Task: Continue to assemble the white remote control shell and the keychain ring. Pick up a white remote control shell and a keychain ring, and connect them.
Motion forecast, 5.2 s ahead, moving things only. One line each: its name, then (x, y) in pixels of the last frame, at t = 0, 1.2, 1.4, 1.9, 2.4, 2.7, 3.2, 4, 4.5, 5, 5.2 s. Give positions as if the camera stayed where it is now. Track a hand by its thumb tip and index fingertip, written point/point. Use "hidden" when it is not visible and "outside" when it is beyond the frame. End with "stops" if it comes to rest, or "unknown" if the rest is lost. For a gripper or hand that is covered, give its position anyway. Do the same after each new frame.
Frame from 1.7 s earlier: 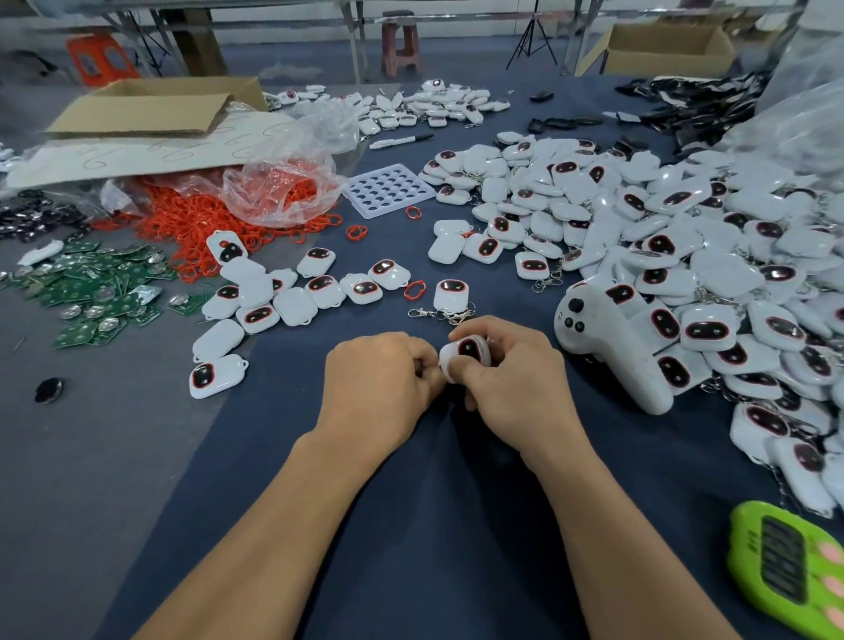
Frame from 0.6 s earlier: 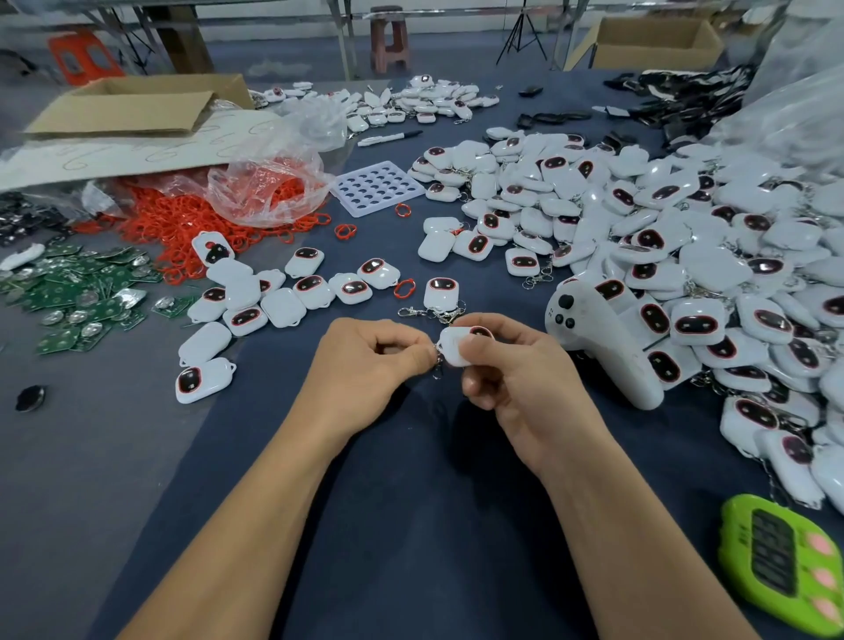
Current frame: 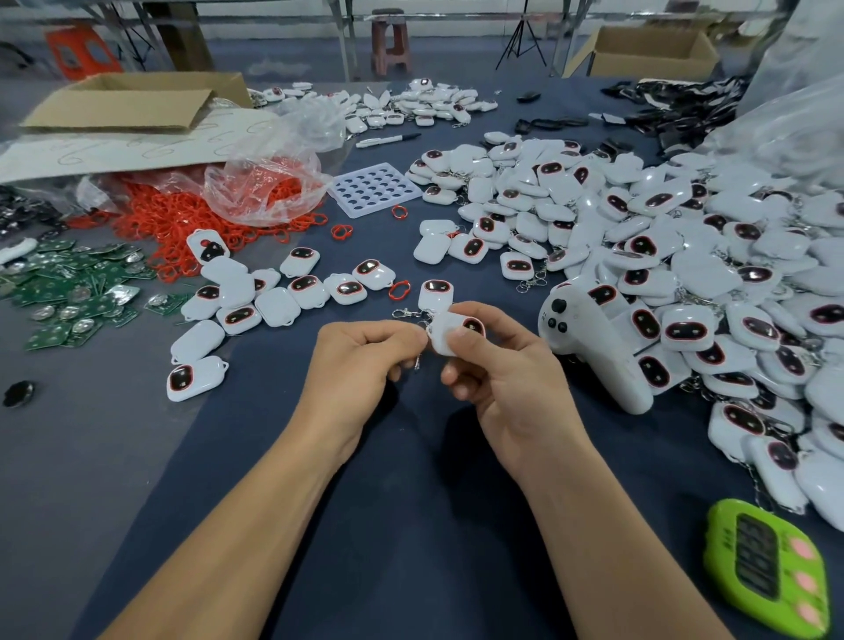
white remote shell: (456, 333) (453, 350) (455, 347) (461, 341) (440, 353) (617, 252) hidden hidden hidden hidden hidden
white remote shell: (277, 306) (277, 306) (277, 306) (277, 306) (277, 306) (285, 310) (303, 302) (502, 333) (480, 343) (478, 349) (471, 355)
left hand: (425, 336)/(431, 346) (410, 358)/(408, 382) (412, 356)/(417, 369) (422, 347)/(423, 360) (394, 345)/(406, 332) (297, 311)/(304, 294) (271, 288)/(290, 282) (466, 376)/(481, 344) (403, 340)/(415, 358) (437, 342)/(456, 315) (428, 333)/(426, 306)
right hand: (442, 341)/(444, 315) (444, 351)/(438, 333) (449, 351)/(444, 328) (450, 346)/(449, 325) (434, 363)/(426, 336) (536, 311)/(540, 253) (439, 354)/(432, 328) (504, 319)/(502, 311) (466, 350)/(474, 341) (457, 361)/(443, 340) (455, 364)/(440, 343)

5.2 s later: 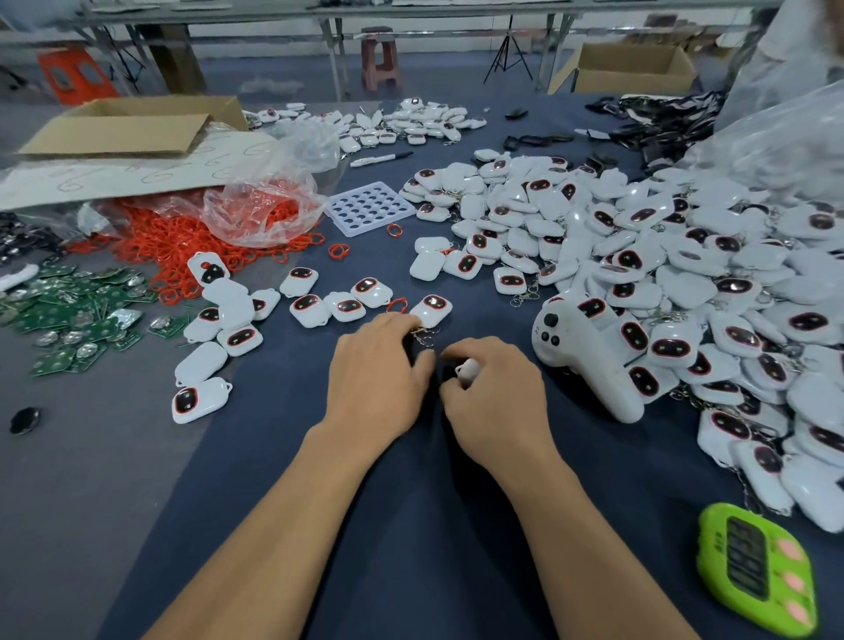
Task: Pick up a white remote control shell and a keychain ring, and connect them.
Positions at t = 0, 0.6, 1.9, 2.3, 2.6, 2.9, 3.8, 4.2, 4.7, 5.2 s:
white remote shell: (468, 371) (481, 363) hidden hidden hidden hidden (497, 349) (476, 362) (491, 358) (480, 365)
white remote shell: hidden hidden hidden (496, 434) (496, 439) (451, 392) (348, 334) stops
white VR controller: (585, 355) (585, 355) (550, 301) (530, 285) (510, 297) stops
bunch of metal keychain clasps: hidden hidden hidden (531, 413) (535, 422) (501, 411) (437, 422) stops
metal keychain ring with clasp: hidden hidden hidden hidden hidden hidden (420, 394) (423, 355) (418, 356) (428, 367)
left hand: (426, 349)/(423, 323) (402, 326)/(400, 310) (605, 337)/(610, 310) (576, 327)/(624, 279) (514, 400)/(519, 373) (464, 420)/(481, 371) (423, 386)/(420, 378) (401, 347)/(420, 351) (405, 364)/(417, 360) (421, 364)/(434, 356)
right hand: (454, 379)/(438, 358) (464, 373)/(454, 335) (679, 395)/(665, 381) (541, 454)/(503, 411) (599, 438)/(558, 392) (528, 453)/(493, 381) (478, 368)/(445, 327) (426, 359)/(422, 357) (445, 346)/(440, 345) (431, 358)/(430, 364)

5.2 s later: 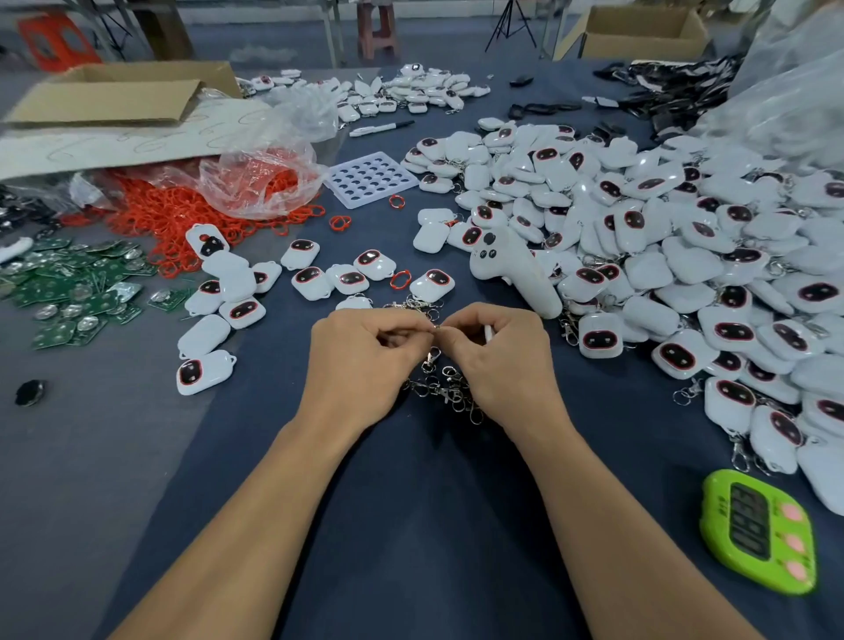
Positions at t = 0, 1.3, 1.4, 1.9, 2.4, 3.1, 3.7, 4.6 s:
white remote shell: (488, 334) (485, 334) (484, 335) (482, 337) (474, 339) (466, 331) (456, 330) (455, 330)
metal keychain ring with clasp: (434, 338) (429, 331) (429, 331) (430, 348) (383, 321) (423, 345) stops
left hand: (427, 335)/(441, 326) (414, 340)/(431, 329) (418, 343)/(434, 331) (422, 356)/(436, 345) (374, 327)/(368, 339) (414, 350)/(410, 357) (414, 352)/(415, 356) (415, 355)/(421, 360)
right hand: (436, 329)/(436, 335) (435, 329)/(431, 332) (435, 328)/(429, 331) (434, 342)/(425, 344) (464, 368)/(422, 305) (446, 330)/(468, 306) (451, 323)/(445, 309) (449, 320)/(441, 311)

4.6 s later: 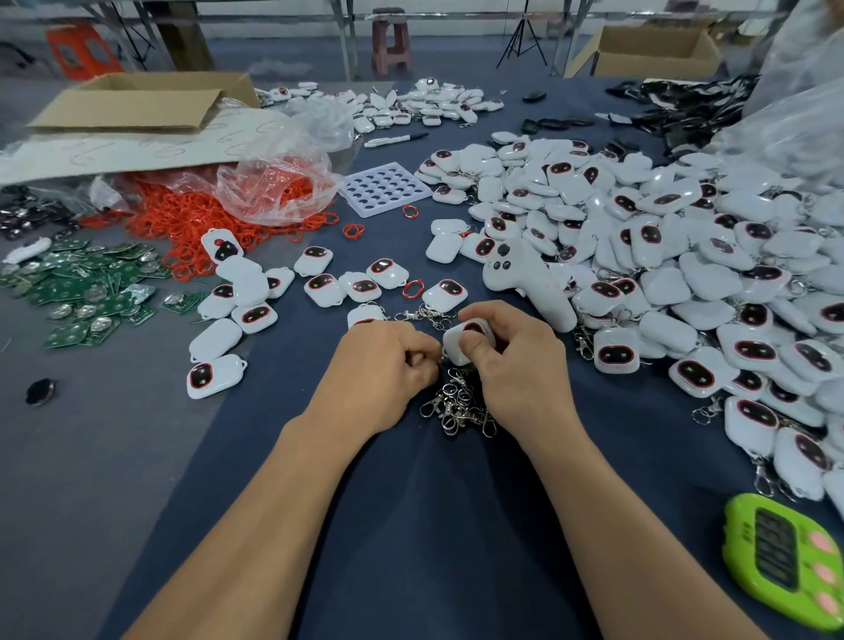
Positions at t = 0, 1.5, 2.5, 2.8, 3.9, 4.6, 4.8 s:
white remote shell: (468, 340) (477, 345) (485, 333) (485, 337) (488, 333) (470, 345) (474, 343)
metal keychain ring with clasp: (442, 358) (453, 354) (463, 344) (456, 339) (463, 333) (442, 351) (446, 349)
left hand: (427, 365)/(433, 370) (445, 357)/(452, 357) (473, 335)/(478, 345) (451, 340)/(443, 358) (461, 338)/(465, 340) (423, 364)/(420, 382) (441, 355)/(438, 366)
right hand: (462, 330)/(455, 321) (478, 335)/(468, 322) (486, 325)/(475, 315) (486, 327)/(481, 316) (487, 324)/(481, 313) (473, 337)/(461, 327) (480, 334)/(468, 323)

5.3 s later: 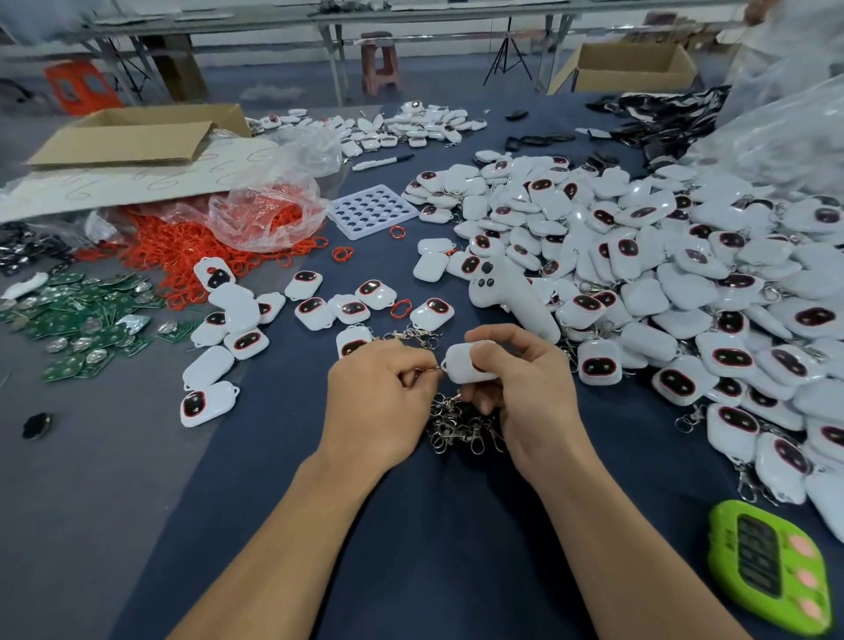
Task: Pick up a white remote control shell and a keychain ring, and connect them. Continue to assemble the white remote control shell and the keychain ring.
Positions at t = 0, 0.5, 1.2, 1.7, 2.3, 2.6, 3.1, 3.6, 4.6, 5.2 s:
white remote shell: (470, 362) (458, 384) (464, 397) (463, 391) (466, 383) (471, 389) (436, 377) hidden hidden hidden
white remote shell: (314, 313) (314, 313) (314, 313) (314, 313) (314, 313) (314, 313) (314, 313) (317, 312) (424, 353) (494, 328)
metal keychain ring with clasp: (439, 368) (432, 371) (437, 358) (460, 351) (464, 354) (466, 365) (430, 340) hidden hidden hidden
left hand: (433, 372)/(426, 386) (438, 375)/(437, 371) (445, 371)/(447, 364) (448, 366)/(444, 382) (440, 365)/(443, 374) (449, 376)/(459, 381) (423, 341)/(431, 341) (320, 317)/(326, 284) (423, 342)/(438, 338) (454, 394)/(463, 373)
right hand: (472, 355)/(466, 345) (462, 370)/(453, 364) (452, 349)/(443, 362) (465, 350)/(459, 353) (466, 345)/(466, 359) (471, 352)/(472, 364) (427, 386)/(413, 362) (432, 384)/(420, 344) (423, 387)/(413, 340) (479, 342)/(473, 328)

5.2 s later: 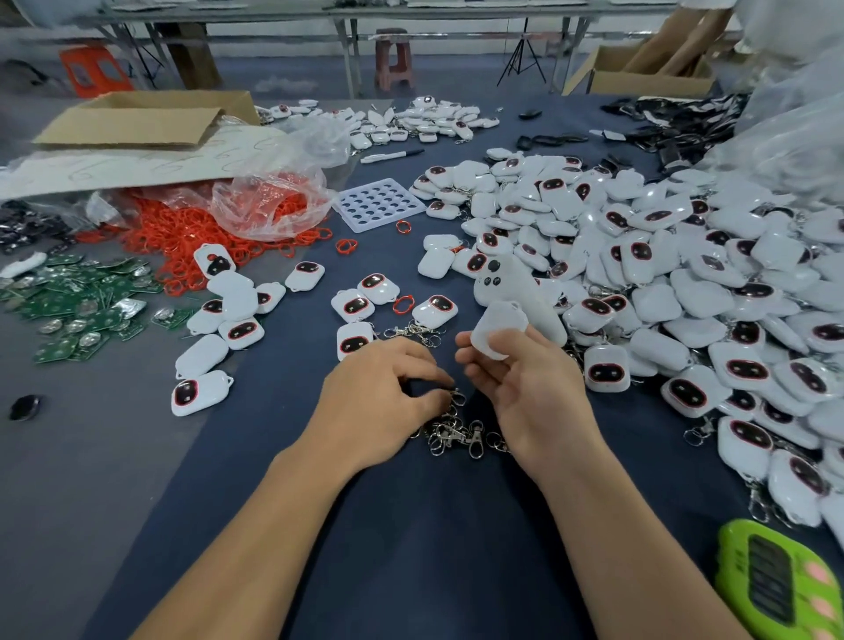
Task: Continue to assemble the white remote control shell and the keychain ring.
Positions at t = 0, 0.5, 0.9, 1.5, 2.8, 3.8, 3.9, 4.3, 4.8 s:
white remote shell: (498, 329) (499, 351) (509, 348) (498, 354) (488, 354) (443, 389) (454, 385) (470, 357) (438, 366)
bunch of metal keychain clasps: (455, 431) (455, 431) (455, 431) (455, 431) (455, 431) (417, 433) (425, 441) stops
metal keychain ring with clasp: hidden hidden (444, 402) (447, 356) (440, 368) (358, 356) (362, 357) (410, 380) (417, 387)
left hand: (454, 395)/(465, 373) (410, 366)/(430, 335) (441, 398)/(439, 393) (436, 359)/(441, 361) (432, 369)/(440, 360) (369, 353)/(371, 355) (375, 355)/(371, 364) (403, 386)/(398, 396) (402, 390)/(417, 395)
right hand: (483, 342)/(477, 328) (459, 368)/(469, 359) (463, 364)/(472, 359) (444, 369)/(444, 356) (444, 362)/(439, 361) (439, 394)/(403, 391) (438, 390)/(410, 388) (462, 372)/(459, 354) (443, 365)/(433, 355)

